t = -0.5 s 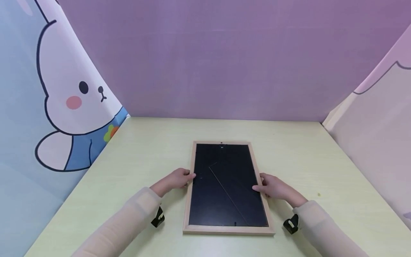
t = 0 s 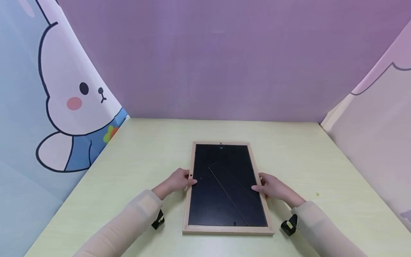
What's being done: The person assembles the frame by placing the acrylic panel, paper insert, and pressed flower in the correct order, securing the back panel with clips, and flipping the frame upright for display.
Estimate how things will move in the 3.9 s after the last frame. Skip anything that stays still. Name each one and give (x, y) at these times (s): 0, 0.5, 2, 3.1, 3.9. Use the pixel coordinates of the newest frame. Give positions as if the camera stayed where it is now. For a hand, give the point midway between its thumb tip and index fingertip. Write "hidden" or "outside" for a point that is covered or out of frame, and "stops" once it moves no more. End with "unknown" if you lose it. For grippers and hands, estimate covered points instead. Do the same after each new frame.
wooden picture frame with black stand: (226, 184) (226, 178) (226, 141) (225, 137) (226, 136)
left hand: (195, 181) (195, 172) (189, 140) stops
right hand: (251, 185) (253, 177) (259, 147) (261, 144) (253, 162)

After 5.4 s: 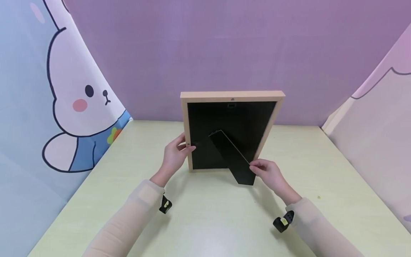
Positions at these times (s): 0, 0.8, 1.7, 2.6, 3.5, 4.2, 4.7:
wooden picture frame with black stand: (228, 138) (231, 136) (235, 136) (236, 136) (236, 135) (234, 135) (238, 139)
left hand: (191, 139) (195, 142) (197, 147) (197, 151) (193, 149) (195, 153) (203, 161)
right hand: (249, 167) (250, 182) (250, 194) (252, 193) (288, 115) (286, 111) (286, 104)

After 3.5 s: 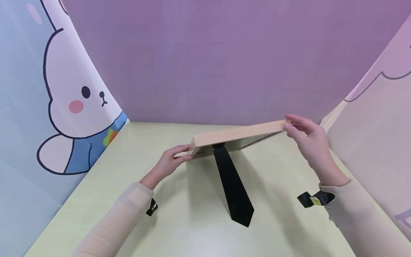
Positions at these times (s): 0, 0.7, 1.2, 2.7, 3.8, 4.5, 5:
wooden picture frame with black stand: (234, 139) (231, 140) (235, 143) (239, 155) (235, 156) (232, 156) (235, 161)
left hand: (190, 152) (193, 156) (200, 164) (196, 161) (198, 173) (194, 179) (197, 187)
right hand: (284, 121) (283, 117) (283, 110) (287, 117) (266, 135) (268, 126) (273, 126)

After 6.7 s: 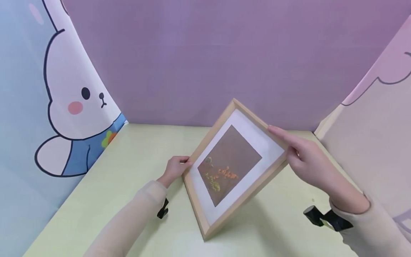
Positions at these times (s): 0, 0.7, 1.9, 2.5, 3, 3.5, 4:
left hand: (190, 161) (187, 173) (194, 168) (195, 174) stops
right hand: (279, 137) (281, 120) (292, 122) (286, 115) (287, 118) (281, 112) unknown

